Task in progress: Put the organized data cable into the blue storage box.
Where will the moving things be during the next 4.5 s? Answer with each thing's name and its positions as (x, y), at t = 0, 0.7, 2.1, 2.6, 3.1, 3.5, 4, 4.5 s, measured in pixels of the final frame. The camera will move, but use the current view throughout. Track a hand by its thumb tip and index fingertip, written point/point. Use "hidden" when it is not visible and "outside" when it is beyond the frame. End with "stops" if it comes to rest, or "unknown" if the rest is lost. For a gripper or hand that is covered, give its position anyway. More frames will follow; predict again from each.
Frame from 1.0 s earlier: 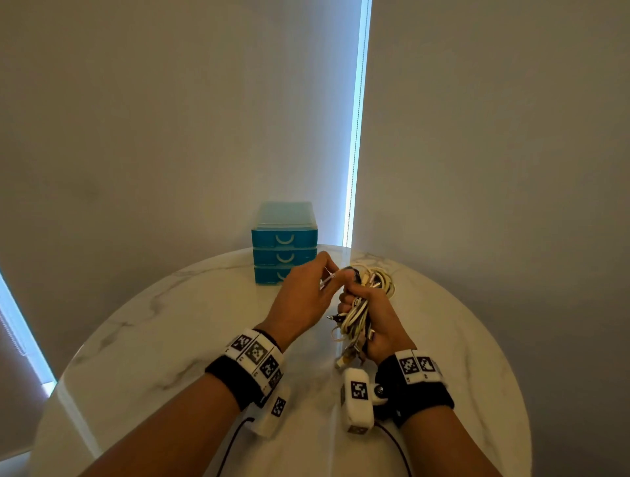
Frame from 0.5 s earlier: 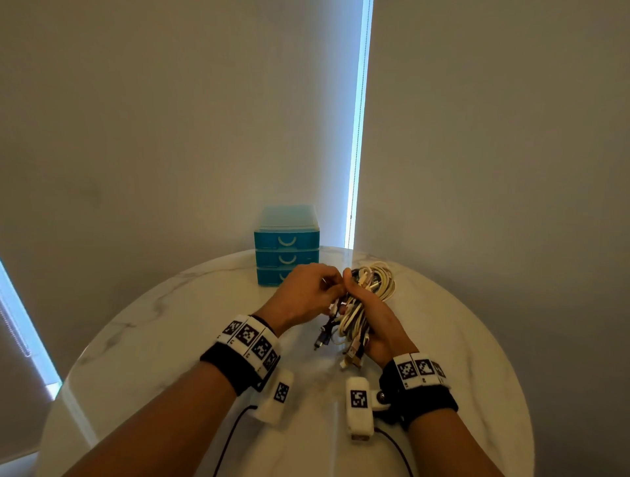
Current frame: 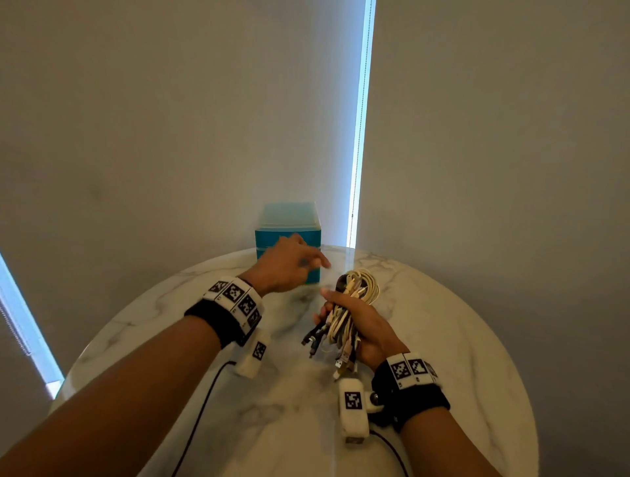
coiled bundle of data cables: (345, 311) (349, 310) (387, 264) (270, 277) (287, 300) (281, 293) (295, 291) (298, 292)
blue three-drawer storage box: (288, 236) (299, 245) (286, 238) (283, 237) (280, 236) (282, 231) (262, 234) (275, 240)
blue plastic drawer with white handle: (288, 237) (301, 243) (309, 306) (305, 316) (301, 326) (296, 325) (305, 318) (306, 314)
left hand: (319, 265)/(325, 265) (298, 263)/(291, 252) (279, 271)/(271, 266) unknown
right hand: (323, 292)/(323, 303) (333, 290)/(324, 284) (360, 253)/(362, 263) (263, 303)/(249, 262) (280, 312)/(261, 285) (286, 307)/(263, 279) (307, 297)/(274, 255) (286, 264)/(324, 282)

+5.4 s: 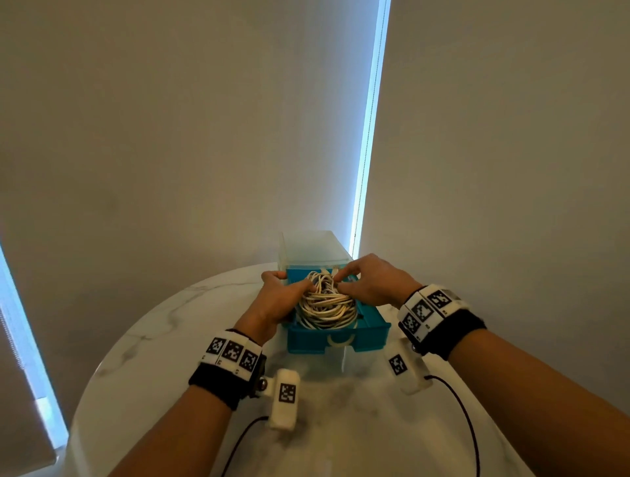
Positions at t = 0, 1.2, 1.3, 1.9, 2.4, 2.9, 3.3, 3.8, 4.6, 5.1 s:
coiled bundle of data cables: (326, 303) (308, 299) (308, 295) (316, 290) (315, 280) (321, 280) (320, 283) (324, 285) (323, 276) (323, 270)
blue three-drawer storage box: (315, 257) (315, 252) (316, 252) (319, 251) (316, 246) (323, 245) (323, 248) (324, 251) (320, 280) (322, 280)
blue plastic drawer with white handle: (336, 324) (320, 320) (320, 317) (323, 312) (311, 299) (326, 298) (325, 303) (331, 302) (320, 288) (321, 281)
left hand: (312, 282)/(288, 274) (310, 273)/(281, 256) (310, 273)/(282, 255) (307, 268)/(298, 243) (306, 264)/(301, 250) (318, 252)/(313, 241) (313, 258)/(316, 247) (315, 266)/(321, 250) (318, 275)/(322, 254) (321, 282)/(320, 252)
right hand: (335, 285)/(334, 278) (308, 270)/(329, 279) (306, 267)/(333, 284) (334, 337)/(320, 276) (322, 316)/(319, 278) (337, 309)/(330, 278) (338, 310)/(331, 285) (344, 313)/(336, 284) (329, 293)/(323, 273) (326, 282)/(337, 262)

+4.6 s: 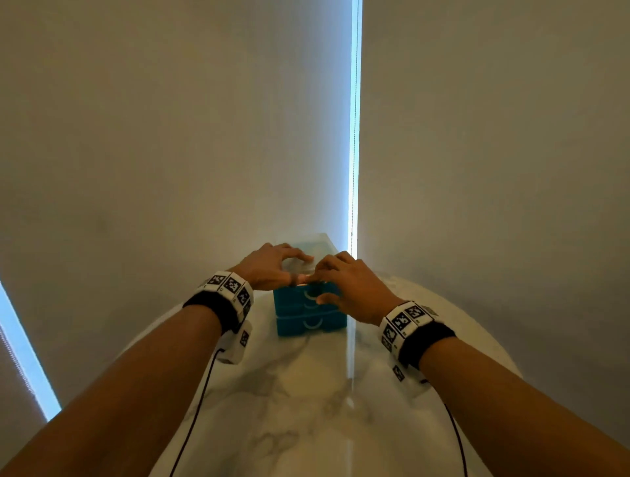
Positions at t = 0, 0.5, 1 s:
blue plastic drawer with white handle: (310, 293) (310, 286) (311, 277)
right hand: (317, 298)/(310, 278) (313, 287)/(322, 266) (318, 327)/(332, 334)

